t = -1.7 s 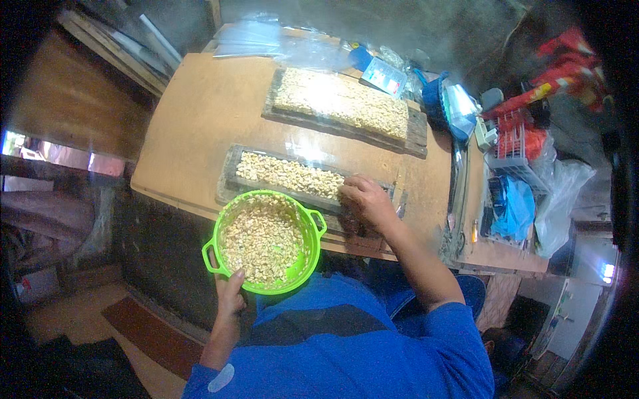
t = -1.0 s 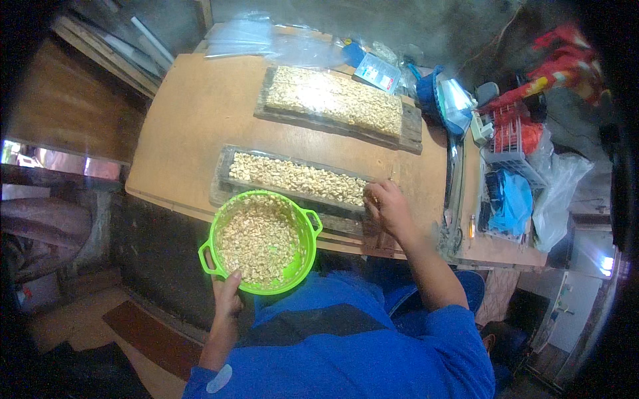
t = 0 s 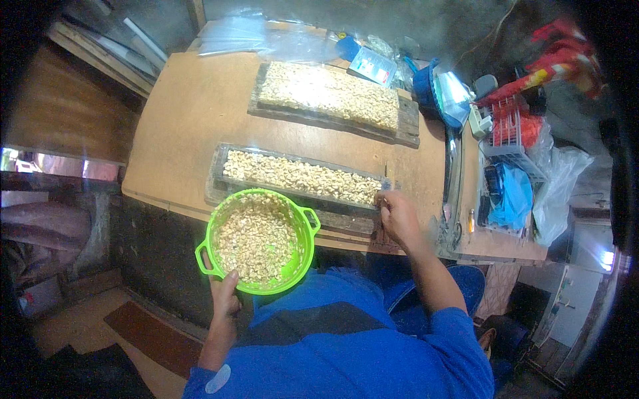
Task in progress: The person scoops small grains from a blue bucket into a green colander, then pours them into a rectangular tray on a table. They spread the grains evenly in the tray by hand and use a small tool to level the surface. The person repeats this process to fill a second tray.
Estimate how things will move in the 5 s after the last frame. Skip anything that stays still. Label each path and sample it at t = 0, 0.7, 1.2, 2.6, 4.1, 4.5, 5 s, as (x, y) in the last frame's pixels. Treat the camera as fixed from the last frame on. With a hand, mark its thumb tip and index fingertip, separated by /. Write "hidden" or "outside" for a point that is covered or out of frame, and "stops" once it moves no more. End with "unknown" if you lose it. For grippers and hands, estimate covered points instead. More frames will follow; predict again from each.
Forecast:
green plastic colander: (259, 241) (259, 242) (259, 241) (265, 245) (272, 246) (274, 247) (268, 245)
left hand: (232, 272)/(213, 248) (232, 271)/(210, 247) (233, 273)/(210, 249) (239, 279)/(211, 247) (251, 277)/(224, 243) (251, 279)/(222, 244) (245, 278)/(219, 246)
right hand: (384, 205)/(378, 197) (369, 202)/(360, 194) (346, 198)/(337, 191) (309, 221)/(308, 209) (270, 260)/(262, 246) (279, 265)/(276, 259) (361, 191)/(359, 179)

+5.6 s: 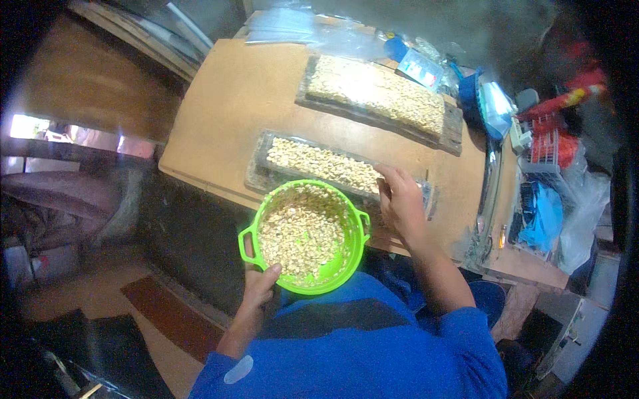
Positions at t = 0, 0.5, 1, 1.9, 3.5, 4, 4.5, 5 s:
green plastic colander: (307, 236) (314, 239) (312, 239) (274, 235) (216, 130) (210, 124) stops
flat wooden stick: (430, 202) (430, 202) (430, 202) (430, 202) (361, 174) (303, 177) (281, 175) (329, 190)
left hand: (281, 265)/(254, 232) (291, 269)/(268, 228) (287, 270)/(262, 234) (234, 268)/(235, 246) (198, 156)/(207, 152) (268, 210)/(269, 172) (277, 217)/(283, 179) (277, 218)/(281, 179)
right hand: (376, 186)/(375, 171) (305, 235)/(298, 226) (306, 264)/(298, 258) (414, 197)/(417, 186) (368, 220)/(370, 211) (311, 214)/(315, 215) (287, 210)/(296, 209) (323, 218)/(328, 221)

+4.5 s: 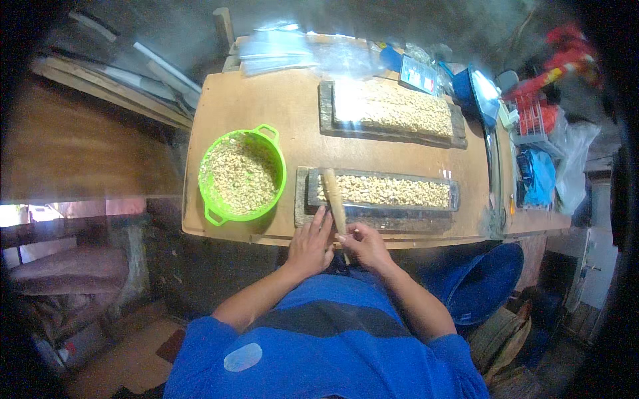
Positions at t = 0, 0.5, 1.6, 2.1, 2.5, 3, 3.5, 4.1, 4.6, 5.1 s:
flat wooden stick: (337, 212) (380, 214) (422, 215) (431, 216) (433, 217) (445, 222) (443, 223) (447, 229) (460, 212) (465, 202)
left hand: (331, 247)/(330, 212) (330, 247)/(326, 211) (327, 243)/(321, 209) (329, 242)/(321, 208) (329, 241)/(319, 208) (330, 239)/(319, 207) (329, 239)/(317, 207) (330, 238)/(317, 207) (331, 238)/(316, 207) (327, 246)/(309, 216)
right hand: (340, 238)/(343, 234) (370, 235)/(373, 235) (414, 235)/(416, 235) (425, 236)/(426, 236) (427, 237)/(429, 237) (440, 240)/(442, 241) (439, 242)/(439, 242) (443, 250)/(443, 250) (452, 226)/(451, 226) (467, 213)/(469, 215)

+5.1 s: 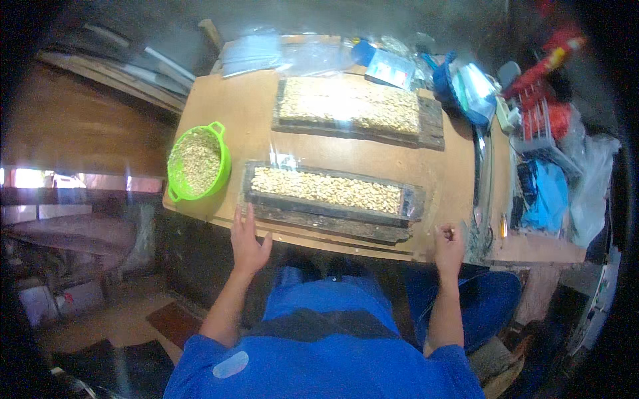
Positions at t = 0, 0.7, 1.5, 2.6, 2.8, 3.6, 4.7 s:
left hand: (268, 235)/(248, 204) (251, 250)/(232, 223) (235, 257)/(226, 244) (266, 264)/(256, 254) (267, 267)/(257, 256) (267, 263)/(257, 250) (270, 208)/(260, 182)
right hand: (436, 227)/(440, 230) (277, 174)/(272, 162) (210, 173)/(214, 170) (399, 191)/(399, 182) (403, 200)/(403, 191) (394, 205)/(387, 192) (385, 237)/(388, 226)

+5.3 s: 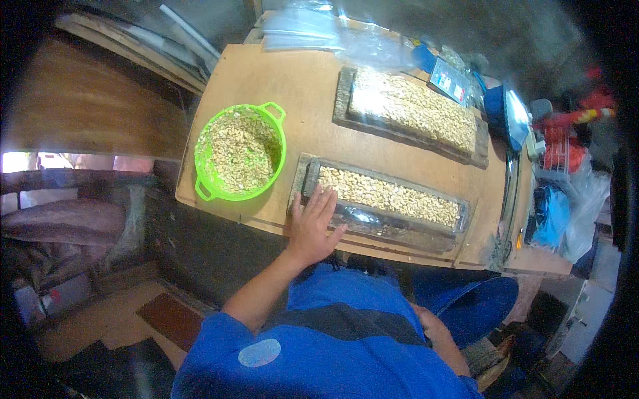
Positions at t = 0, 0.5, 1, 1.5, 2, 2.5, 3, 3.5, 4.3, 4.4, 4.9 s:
left hand: (342, 227)/(333, 192) (347, 237)/(343, 204) (318, 220)/(312, 189) (328, 216)/(323, 186) (329, 214)/(321, 182) (326, 213)/(320, 183) (324, 214)/(320, 184) (325, 215)/(321, 185) (315, 182)/(318, 169) (315, 180)/(319, 165) (318, 188)/(316, 166)
right hand: (405, 306)/(398, 304) (346, 219)/(347, 189) (328, 218)/(330, 186) (440, 224)/(465, 215) (430, 230)/(452, 213) (421, 232)/(441, 212) (437, 231)/(458, 213) (427, 234)/(445, 213) (456, 211)/(463, 200) (461, 211)/(470, 201) (397, 229)/(407, 207)

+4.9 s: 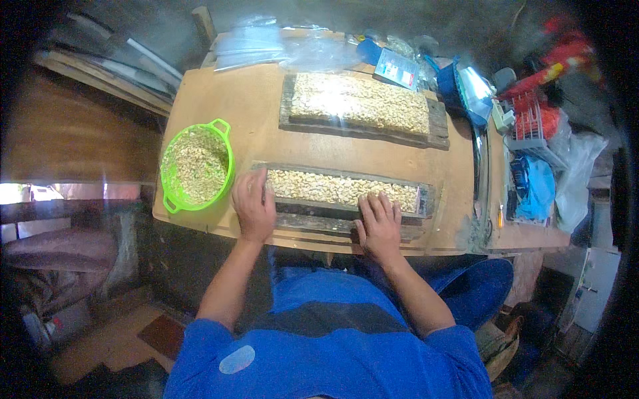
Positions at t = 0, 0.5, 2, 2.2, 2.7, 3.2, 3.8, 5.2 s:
left hand: (270, 191)/(264, 171) (307, 218)/(299, 189) (302, 197)/(294, 159) (312, 195)/(306, 160) (328, 195)/(328, 169) (334, 198)/(345, 183) (312, 195)/(315, 178) (341, 220)/(352, 202)
right hand: (357, 222)/(363, 199) (345, 217)/(349, 191) (324, 203)/(318, 187) (404, 214)/(414, 192) (404, 214)/(408, 191) (410, 199)/(421, 181) (382, 204)/(384, 190) (435, 234)/(438, 227)

